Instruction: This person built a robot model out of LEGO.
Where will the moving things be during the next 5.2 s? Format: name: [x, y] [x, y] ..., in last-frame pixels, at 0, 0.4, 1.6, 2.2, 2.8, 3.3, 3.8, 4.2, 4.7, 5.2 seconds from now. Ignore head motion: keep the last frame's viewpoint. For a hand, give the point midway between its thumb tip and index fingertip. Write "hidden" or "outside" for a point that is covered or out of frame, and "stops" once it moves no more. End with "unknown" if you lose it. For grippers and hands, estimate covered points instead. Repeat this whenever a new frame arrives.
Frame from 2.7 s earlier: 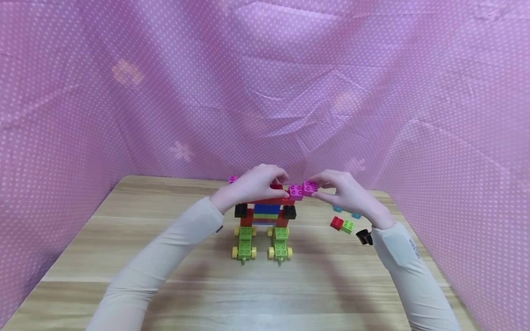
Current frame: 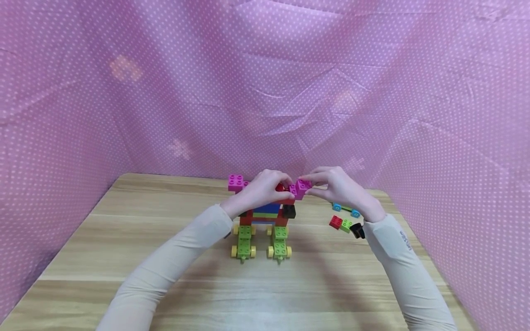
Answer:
red square brick: [336, 222] [336, 222] [336, 222] [336, 222] [336, 222] [336, 222] [334, 222] [327, 223] [328, 222] [329, 199]
left hand: [290, 191] [290, 191] [290, 191] [285, 189] [261, 186] [251, 188] [243, 186] [240, 185] [237, 186] [235, 183]
right hand: [299, 188] [299, 188] [298, 188] [301, 189] [319, 191] [328, 208] [328, 217] [321, 218] [323, 221] [326, 200]

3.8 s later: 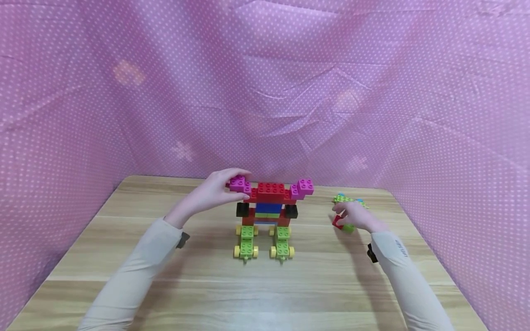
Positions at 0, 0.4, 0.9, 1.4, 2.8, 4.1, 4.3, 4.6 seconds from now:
red square brick: [337, 222] [330, 222] [331, 221] [332, 197] [297, 173] [271, 181] stops
left hand: [246, 186] [243, 185] [239, 186] stops
right hand: [331, 216] [324, 218] [327, 220] [329, 199] [295, 175] [268, 183] stops

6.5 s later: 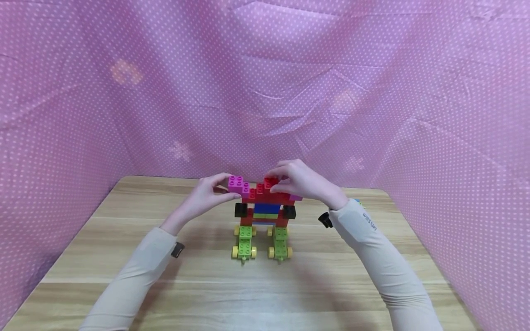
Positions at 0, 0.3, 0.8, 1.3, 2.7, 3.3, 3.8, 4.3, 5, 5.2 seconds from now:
lime green square brick: [344, 227] [344, 227] [344, 227] [344, 227] [344, 227] [344, 227] [346, 226] [347, 226] [347, 206] [343, 194]
right hand: [264, 184] [264, 185] [264, 185] [264, 186] [294, 172] [335, 200] [343, 222] [343, 226] [342, 205] [340, 195]

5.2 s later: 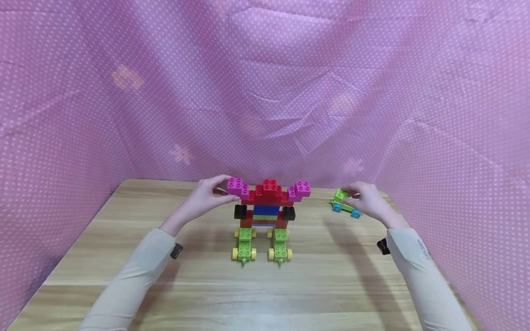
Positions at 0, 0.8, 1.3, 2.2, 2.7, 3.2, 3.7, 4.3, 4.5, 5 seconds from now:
lime green square brick: [341, 195] [310, 170] [292, 171] [273, 179] stops
right hand: [338, 196] [307, 172] [289, 173] [270, 179] [268, 181] stops

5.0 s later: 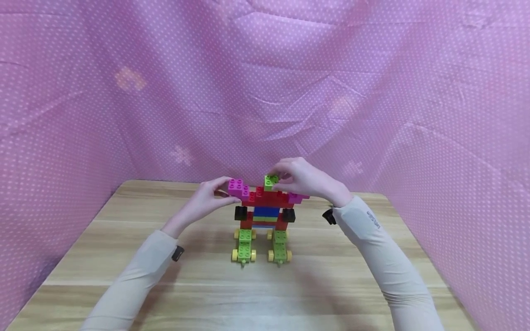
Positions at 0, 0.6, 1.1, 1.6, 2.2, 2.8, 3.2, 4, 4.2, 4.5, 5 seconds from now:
lime green car base with blue wheels: [338, 205] [338, 205] [338, 205] [338, 205] [343, 203] [347, 214] [349, 217] [345, 199] [343, 191] [337, 175] [301, 158]
right hand: [267, 185] [274, 180] [317, 169] [333, 186] [338, 204] [343, 217] [345, 220] [342, 202] [341, 196] [338, 181] [314, 168]

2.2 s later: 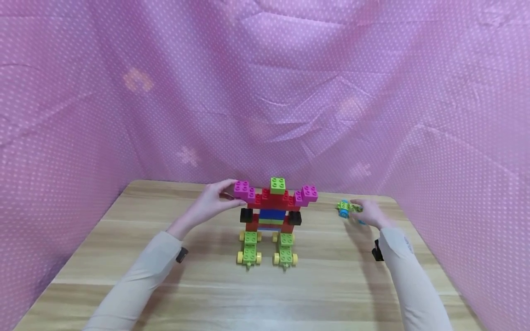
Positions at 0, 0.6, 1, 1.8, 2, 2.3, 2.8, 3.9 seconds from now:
lime green car base with blue wheels: [352, 209] [355, 219] [357, 223] [355, 205] [354, 198] [351, 183] [326, 170] [284, 174]
right hand: [346, 206] [350, 220] [352, 223] [349, 205] [349, 198] [346, 183] [322, 171] [280, 175]

